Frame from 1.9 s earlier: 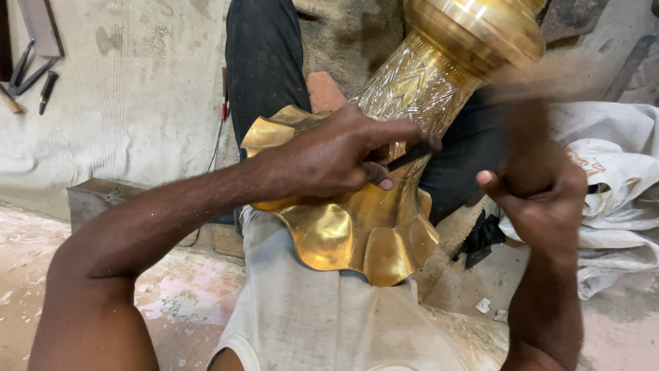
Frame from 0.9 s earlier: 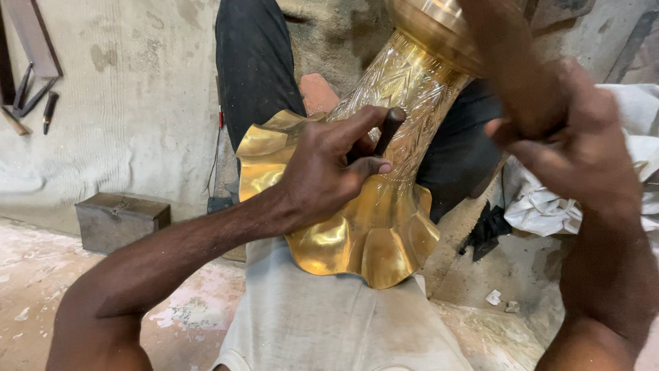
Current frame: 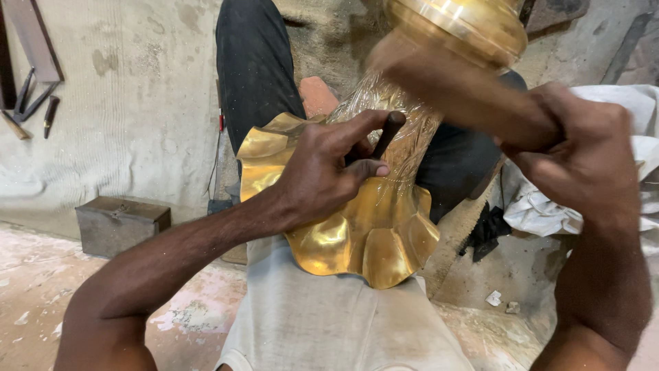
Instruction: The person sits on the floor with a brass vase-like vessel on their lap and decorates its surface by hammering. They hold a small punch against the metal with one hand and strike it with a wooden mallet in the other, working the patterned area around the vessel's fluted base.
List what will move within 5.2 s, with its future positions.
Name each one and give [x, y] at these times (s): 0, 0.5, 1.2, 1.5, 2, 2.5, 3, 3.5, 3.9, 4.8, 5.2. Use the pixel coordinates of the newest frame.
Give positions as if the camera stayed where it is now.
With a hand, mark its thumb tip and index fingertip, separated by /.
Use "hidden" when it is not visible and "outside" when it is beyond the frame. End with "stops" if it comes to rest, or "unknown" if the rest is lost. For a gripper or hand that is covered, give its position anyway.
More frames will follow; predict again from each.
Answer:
small dark metal punch: [386, 136] [389, 140] [394, 148] [422, 147] [430, 152] [429, 154] [427, 158] [420, 152] [417, 162] [382, 125] [375, 120]
wooden stick mallet: [465, 93] [490, 97] [473, 125] [511, 104] [569, 123] [578, 109] [474, 142] [480, 127] [468, 141] [563, 55] [481, 95]
fluted brass vase: [381, 141] [381, 141] [383, 144] [392, 145] [398, 143] [396, 143] [397, 142] [392, 143] [392, 143] [374, 137] [371, 137]
left hand: [391, 167]/[399, 126] [392, 170]/[403, 118] [389, 179]/[413, 133] [407, 173]/[435, 135] [408, 167]/[450, 141] [408, 166]/[446, 142] [405, 164]/[452, 136] [410, 173]/[440, 132] [404, 170]/[440, 141] [375, 161]/[398, 99] [373, 158]/[386, 103]
right hand: [500, 146]/[512, 132] [482, 156]/[497, 136] [474, 176]/[486, 151] [480, 174]/[527, 148] [504, 170]/[529, 143] [502, 176]/[522, 160] [487, 187]/[514, 170] [495, 179]/[511, 167] [484, 186]/[509, 166] [498, 136]/[526, 111] [523, 140]/[532, 99]

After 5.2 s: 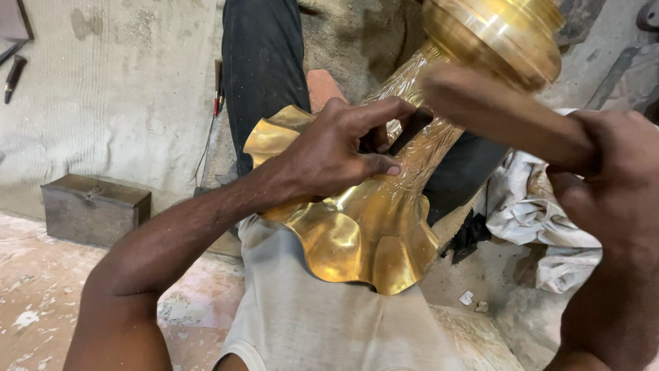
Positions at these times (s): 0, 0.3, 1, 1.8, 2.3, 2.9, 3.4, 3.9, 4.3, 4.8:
small dark metal punch: [410, 132] [411, 138] [419, 157] [416, 145] [419, 183] [445, 172] [451, 182] [442, 180] [448, 179] [442, 176]
wooden stick mallet: [510, 116] [611, 97] [493, 145] [577, 117] [479, 174] [540, 150] [652, 182] [502, 180] [529, 173] [514, 191]
fluted brass vase: [404, 149] [401, 149] [403, 154] [402, 156] [399, 159] [406, 159] [405, 163] [409, 166] [410, 165] [410, 160]
left hand: [402, 170]/[424, 116] [402, 173]/[430, 122] [408, 179]/[449, 136] [401, 180]/[431, 127] [399, 195]/[447, 172] [415, 190]/[466, 165] [413, 179]/[482, 174] [412, 188]/[475, 169] [405, 185]/[476, 175] [407, 179]/[473, 162]
right hand: [544, 165]/[562, 128] [536, 160]/[560, 146] [503, 191]/[532, 174] [502, 185]/[536, 163] [478, 203]/[509, 194] [495, 198]/[539, 178] [522, 200]/[559, 188] [521, 212]/[551, 190] [522, 218]/[549, 206] [504, 218]/[527, 205]

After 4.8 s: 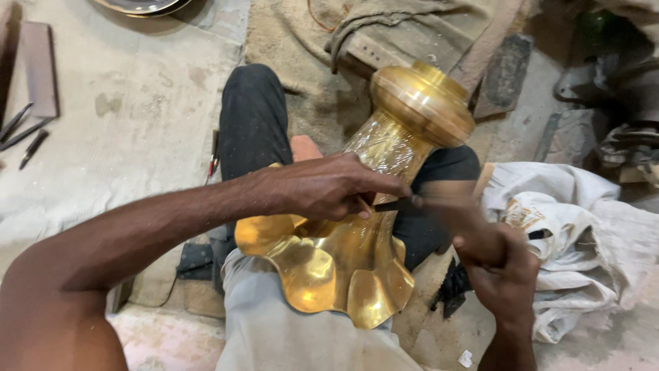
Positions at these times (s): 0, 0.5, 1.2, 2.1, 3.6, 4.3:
small dark metal punch: [393, 205] [391, 202] [383, 196] [373, 190] [356, 181] [350, 172]
wooden stick mallet: [463, 222] [559, 217] [469, 202] [464, 201] [426, 176] [477, 159]
left hand: [367, 210]/[415, 192] [366, 215]/[411, 196] [357, 214]/[401, 185] [349, 207]/[392, 177] [340, 194]/[376, 174] [333, 192]/[368, 159]
right hand: [459, 246]/[475, 233] [462, 241]/[491, 237] [471, 239]/[488, 228] [476, 238]/[498, 221] [452, 208]/[457, 174] [463, 209]/[476, 166]

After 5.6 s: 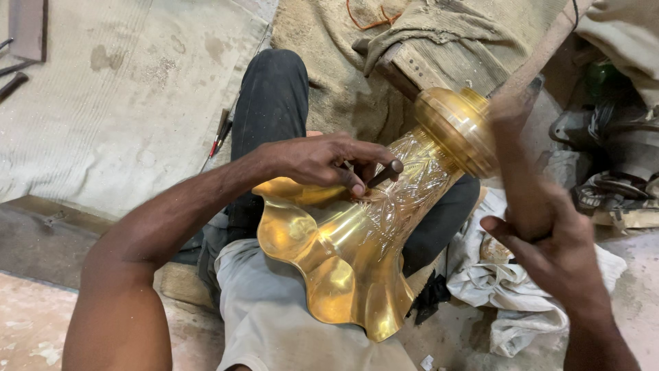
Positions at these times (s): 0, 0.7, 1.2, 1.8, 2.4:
small dark metal punch: [383, 175] [376, 168] [372, 165] [366, 156] [282, 96]
wooden stick mallet: [518, 165] [536, 141] [456, 177] [483, 139] [559, 181]
left hand: [364, 195]/[401, 164] [359, 192]/[391, 158] [360, 185]/[389, 152] [358, 180]/[383, 156] [302, 119]/[291, 78]
right hand: [488, 230]/[508, 181] [486, 224]/[519, 177] [484, 222]/[512, 171] [483, 212]/[511, 165] [500, 224]/[541, 209]

